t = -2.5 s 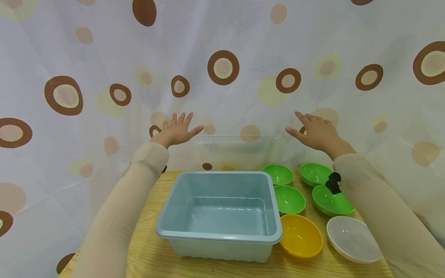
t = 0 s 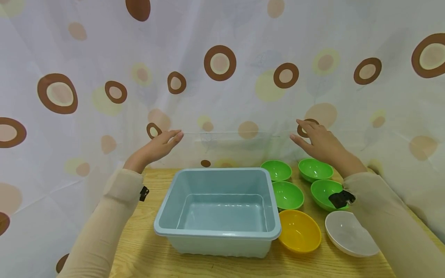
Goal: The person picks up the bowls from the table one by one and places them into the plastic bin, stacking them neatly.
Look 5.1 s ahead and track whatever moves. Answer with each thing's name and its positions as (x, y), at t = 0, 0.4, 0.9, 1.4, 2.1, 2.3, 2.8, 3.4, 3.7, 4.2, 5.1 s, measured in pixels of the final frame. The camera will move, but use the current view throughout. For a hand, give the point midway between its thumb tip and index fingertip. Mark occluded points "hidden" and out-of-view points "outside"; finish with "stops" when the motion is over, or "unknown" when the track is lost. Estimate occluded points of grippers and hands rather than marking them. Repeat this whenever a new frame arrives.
left hand: (189, 133) (183, 135) (182, 145) (183, 155) (184, 169) (183, 173) (183, 179) stops
right hand: (295, 130) (296, 132) (298, 134) (303, 137) (305, 145) (306, 145) (307, 150) (308, 156) (307, 161) (303, 175) (297, 200)

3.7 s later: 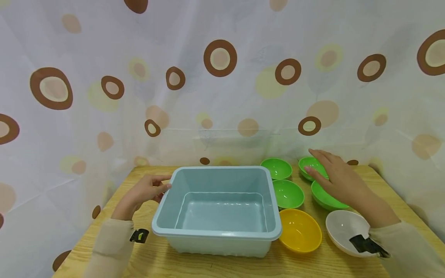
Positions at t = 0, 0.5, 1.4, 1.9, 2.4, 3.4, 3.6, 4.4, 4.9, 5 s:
yellow bowl: (300, 231) (300, 231) (300, 231) (300, 231) (300, 233) (303, 233) (303, 231) (312, 192) (289, 177) (283, 174)
right hand: (308, 160) (305, 174) (298, 200) (291, 218) (288, 226) (294, 231) (298, 229) (309, 193) (285, 177) (280, 174)

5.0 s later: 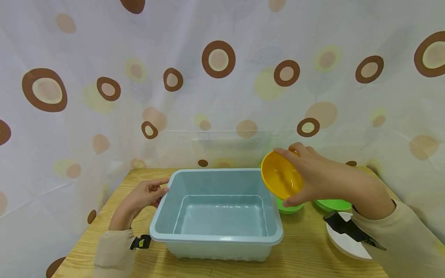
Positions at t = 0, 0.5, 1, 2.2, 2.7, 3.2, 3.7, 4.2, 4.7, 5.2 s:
yellow bowl: (284, 176) (250, 169) (231, 171) (220, 196) (222, 202) (222, 208) (223, 214) stops
right hand: (280, 177) (249, 169) (231, 172) (215, 195) (217, 200) (217, 204) (218, 208) (218, 209) (220, 211) (218, 208)

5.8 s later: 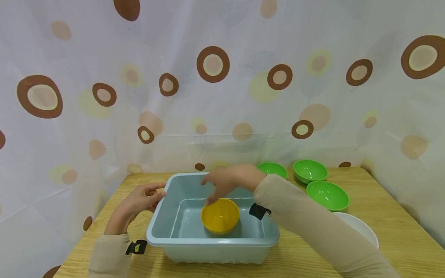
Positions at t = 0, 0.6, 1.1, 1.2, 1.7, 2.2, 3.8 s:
right hand: (210, 193) (217, 175) (231, 170) (234, 168) (253, 159) (275, 163) (325, 193)

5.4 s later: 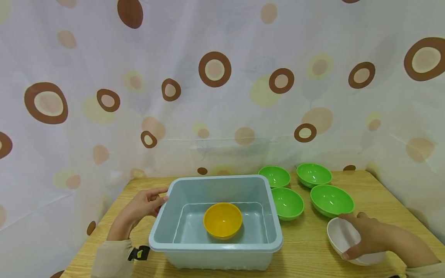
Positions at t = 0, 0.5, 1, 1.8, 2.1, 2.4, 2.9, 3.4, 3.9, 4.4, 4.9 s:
white bowl: hidden hidden hidden (344, 229) (334, 220) (325, 211) (304, 198) (282, 188) (255, 184) (236, 180) (223, 184)

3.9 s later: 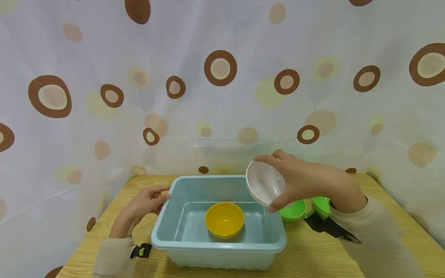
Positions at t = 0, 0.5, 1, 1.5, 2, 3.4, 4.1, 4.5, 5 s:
white bowl: (270, 184) (248, 180) (232, 184) (220, 192) (218, 202) (223, 216) stops
right hand: (263, 183) (244, 179) (227, 183) (214, 190) (213, 200) (218, 209) (218, 210) stops

